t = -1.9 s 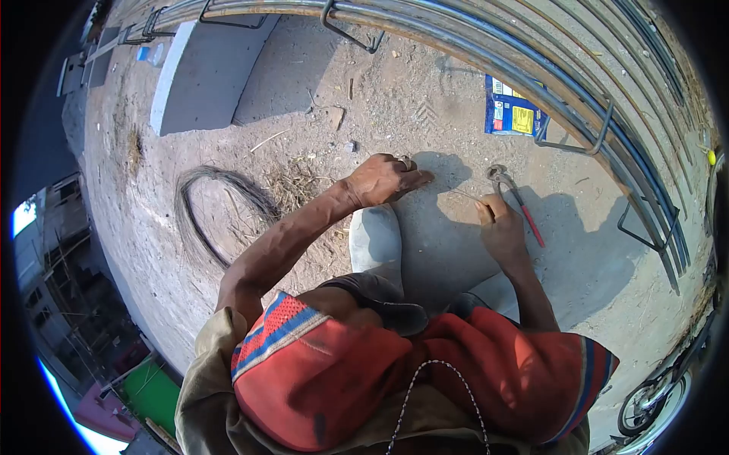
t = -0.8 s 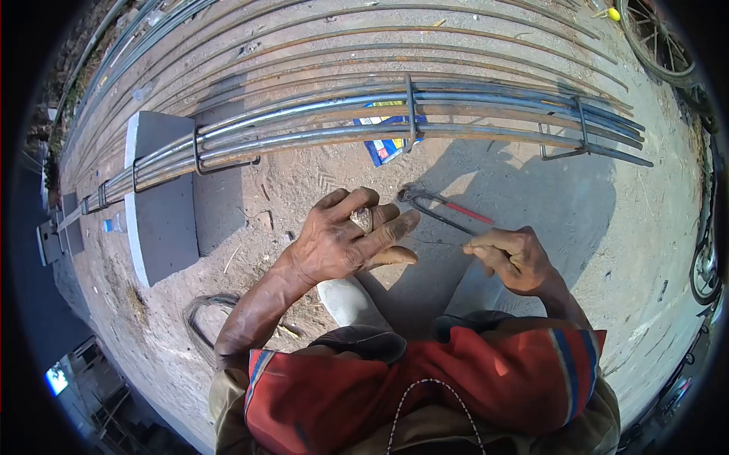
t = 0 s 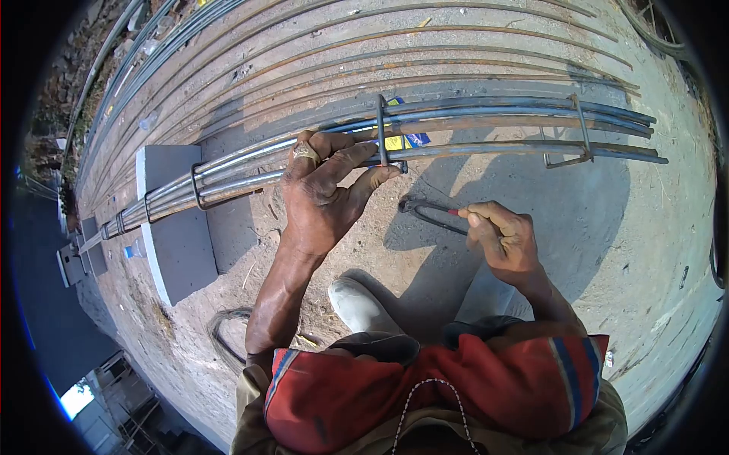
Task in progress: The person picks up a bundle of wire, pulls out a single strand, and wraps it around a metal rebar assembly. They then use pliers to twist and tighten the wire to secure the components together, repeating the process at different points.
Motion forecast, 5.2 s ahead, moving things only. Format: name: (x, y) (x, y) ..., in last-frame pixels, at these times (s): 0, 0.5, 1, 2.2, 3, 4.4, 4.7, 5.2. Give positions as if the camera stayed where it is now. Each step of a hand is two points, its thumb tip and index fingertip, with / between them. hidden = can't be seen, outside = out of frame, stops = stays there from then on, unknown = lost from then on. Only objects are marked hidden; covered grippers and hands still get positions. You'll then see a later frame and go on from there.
thin tie wire strand: (439, 193) (427, 189) (406, 170) (381, 163) (383, 166) (376, 256) (331, 236) (369, 186)
left hand: (387, 182)/(371, 150) (405, 389)/(408, 375) (414, 396)/(414, 380) (391, 168)/(296, 103) (387, 170)/(364, 148) (373, 192)/(352, 141) (355, 183)/(335, 122) (383, 125)/(379, 111)
right hand: (477, 217)/(466, 216) (467, 221)/(462, 212) (419, 187)/(419, 170) (402, 178)/(405, 167) (399, 177)/(397, 170) (371, 243)/(377, 189) (370, 201)/(355, 177) (378, 222)/(361, 210)

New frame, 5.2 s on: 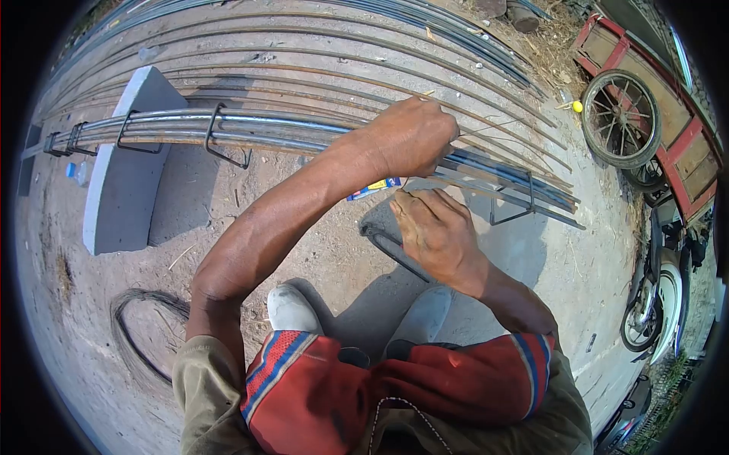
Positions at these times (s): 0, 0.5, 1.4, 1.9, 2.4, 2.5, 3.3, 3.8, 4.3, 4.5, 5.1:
thin tie wire strand: (408, 182) (399, 181) (445, 175) (445, 165) (420, 175) (418, 176) (415, 198) (420, 177) (421, 210) (381, 206) (428, 162)
rectangular steel stirrup: (421, 154) (418, 159) (422, 154) (419, 155) (418, 157) (418, 156) (420, 156) (426, 151) (428, 158) (428, 162) (426, 174)
left hand: (433, 146)/(433, 137) (402, 189)/(395, 176) (411, 181)/(411, 178) (404, 182)/(411, 178) (392, 171)/(400, 168) (386, 166)/(396, 165) (413, 191)/(408, 173) (422, 173)/(419, 158) (416, 188)/(409, 168) (411, 193)/(406, 177) (423, 183)/(420, 194)
right hand: (403, 211)/(400, 196) (411, 213)/(412, 200) (389, 218)/(388, 196) (415, 198)/(420, 158) (431, 181)/(431, 167) (433, 178)/(434, 167) (422, 187)/(427, 165) (429, 181)/(424, 165) (433, 181)/(426, 162) (418, 166)/(410, 145) (429, 163)/(425, 151)

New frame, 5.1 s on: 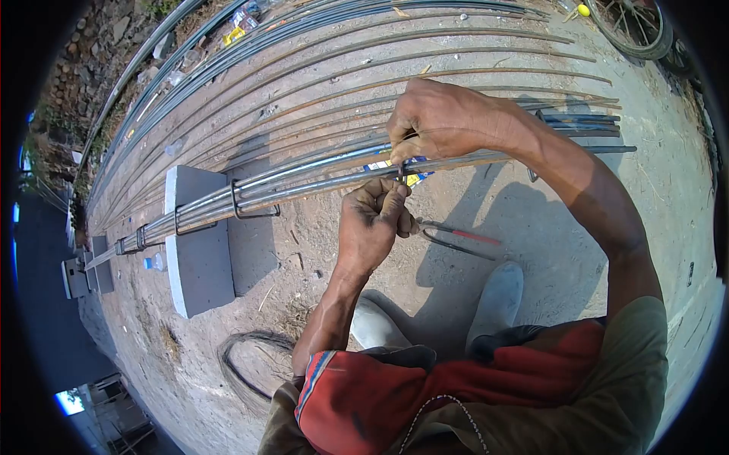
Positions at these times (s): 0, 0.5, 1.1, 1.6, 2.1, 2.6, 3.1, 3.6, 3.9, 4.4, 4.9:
thin tie wire strand: (401, 159) (437, 132) (421, 140) (443, 115) (476, 147) (464, 179) (467, 192) (459, 194) (406, 166) (414, 153) (416, 155)
rectangular steel stirrup: (402, 173) (403, 175) (406, 180) (412, 175) (418, 146) (408, 147) (401, 147) (404, 141) stops
left hand: (402, 183)/(409, 192) (396, 183)/(400, 194) (383, 176)/(387, 155) (402, 176)/(410, 139) (397, 167)/(414, 143) (399, 175)/(426, 148) (394, 174)/(405, 156) (404, 174)/(408, 157) (401, 170)/(407, 159) (402, 167)/(404, 159) (398, 171)/(400, 163)
right hand: (400, 160)/(395, 149) (412, 163)/(413, 158) (411, 150)/(418, 147) (419, 153)/(429, 153) (432, 157)/(432, 153) (434, 157)/(431, 155) (435, 152)/(435, 158) (426, 151)/(434, 164) (419, 152)/(458, 170) (435, 147)/(499, 94) (433, 146)/(480, 97)

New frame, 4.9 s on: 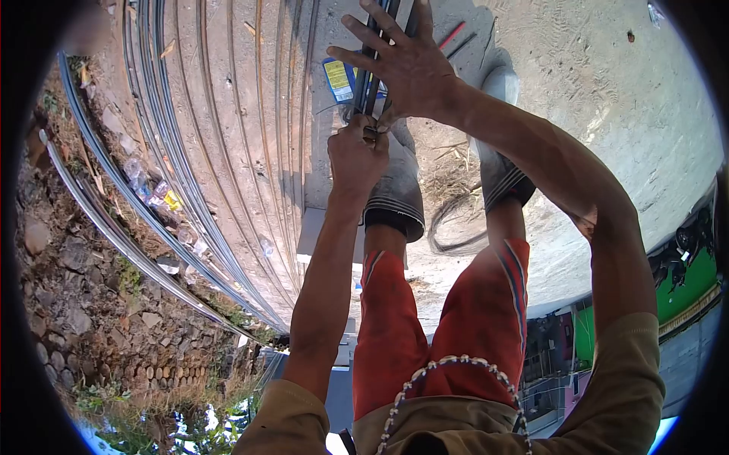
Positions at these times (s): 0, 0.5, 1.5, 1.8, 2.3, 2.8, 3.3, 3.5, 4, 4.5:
thin tie wire strand: (379, 127) (379, 127) (390, 104) (372, 111) (382, 128) (389, 120) (390, 134) (388, 135) (377, 153) (385, 148)
rectangular steel stirrup: (355, 116) (353, 117) (356, 123) (358, 126) (360, 131) (371, 134) (377, 140) (373, 136) (370, 134) (387, 116)
left hand: (381, 133)/(375, 127) (381, 130)/(373, 126) (386, 138)/(378, 129) (385, 135)/(376, 133) (373, 130)/(371, 143) (370, 130)/(368, 144) (369, 147)/(376, 134) (373, 147)/(377, 132) (379, 147)/(377, 132) (381, 149)/(376, 135)
right hand: (383, 124)/(337, 48) (387, 116)/(339, 41) (401, 104)/(408, 98) (386, 101)/(387, 80) (386, 126)/(373, 109) (393, 127)/(383, 114) (392, 132)/(388, 128) (392, 135)/(387, 130) (377, 162)/(373, 153) (396, 152)/(387, 136)

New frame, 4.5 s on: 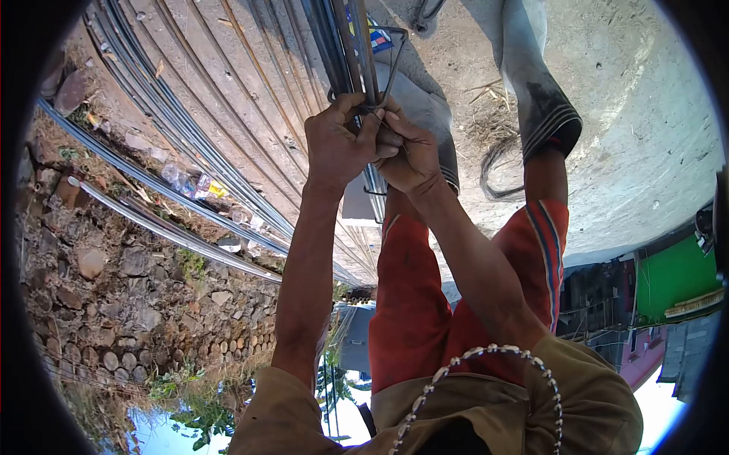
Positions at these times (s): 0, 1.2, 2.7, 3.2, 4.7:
rectangular steel stirrup: (370, 74) (353, 99) (340, 106) (340, 106) (357, 89)
left hand: (374, 113)/(367, 98) (374, 105)/(372, 92) (374, 132)/(384, 142) (392, 157)/(400, 147) (364, 90)/(377, 102)
right hand: (393, 114)/(377, 97) (390, 121)/(391, 118) (394, 87)/(401, 88) (394, 129)/(394, 123) (383, 116)/(380, 104)

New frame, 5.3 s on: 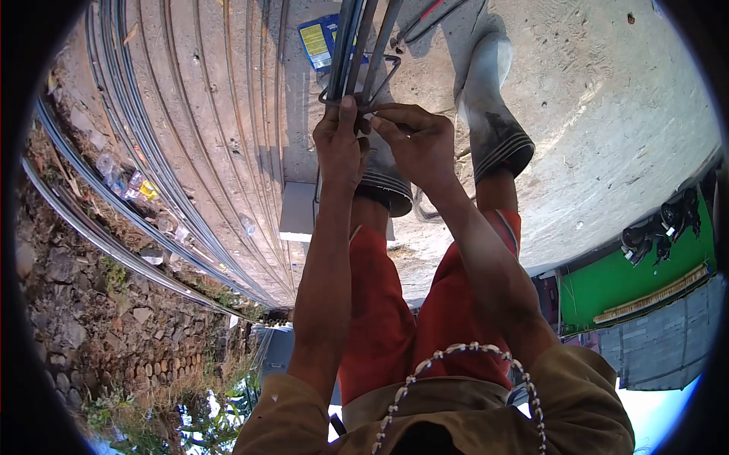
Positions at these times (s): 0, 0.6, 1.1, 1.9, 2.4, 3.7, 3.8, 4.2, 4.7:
thin tie wire strand: (367, 114) (373, 111) (370, 110) (375, 106) (373, 104) (377, 104) (378, 104) (376, 106) (392, 116)
red-handled pliers: (425, 20) (425, 20) (425, 20) (579, 113) (540, 136) (432, 119) (429, 120) (429, 125) (484, 105)
rectangular steel stirrup: (359, 85) (344, 95) (350, 83) (354, 83) (347, 83) (338, 86) stops
left hand: (349, 97)/(365, 103) (364, 107)/(368, 100) (360, 105)/(363, 98) (360, 97)/(366, 92) stops
right hand: (378, 126)/(380, 112) (385, 122)/(384, 107) (432, 54)/(427, 47) (556, 113)/(559, 114) (528, 134)/(518, 118) (453, 134)/(454, 79) (450, 137)/(451, 82) (442, 141)/(444, 93) (485, 124)/(486, 85)

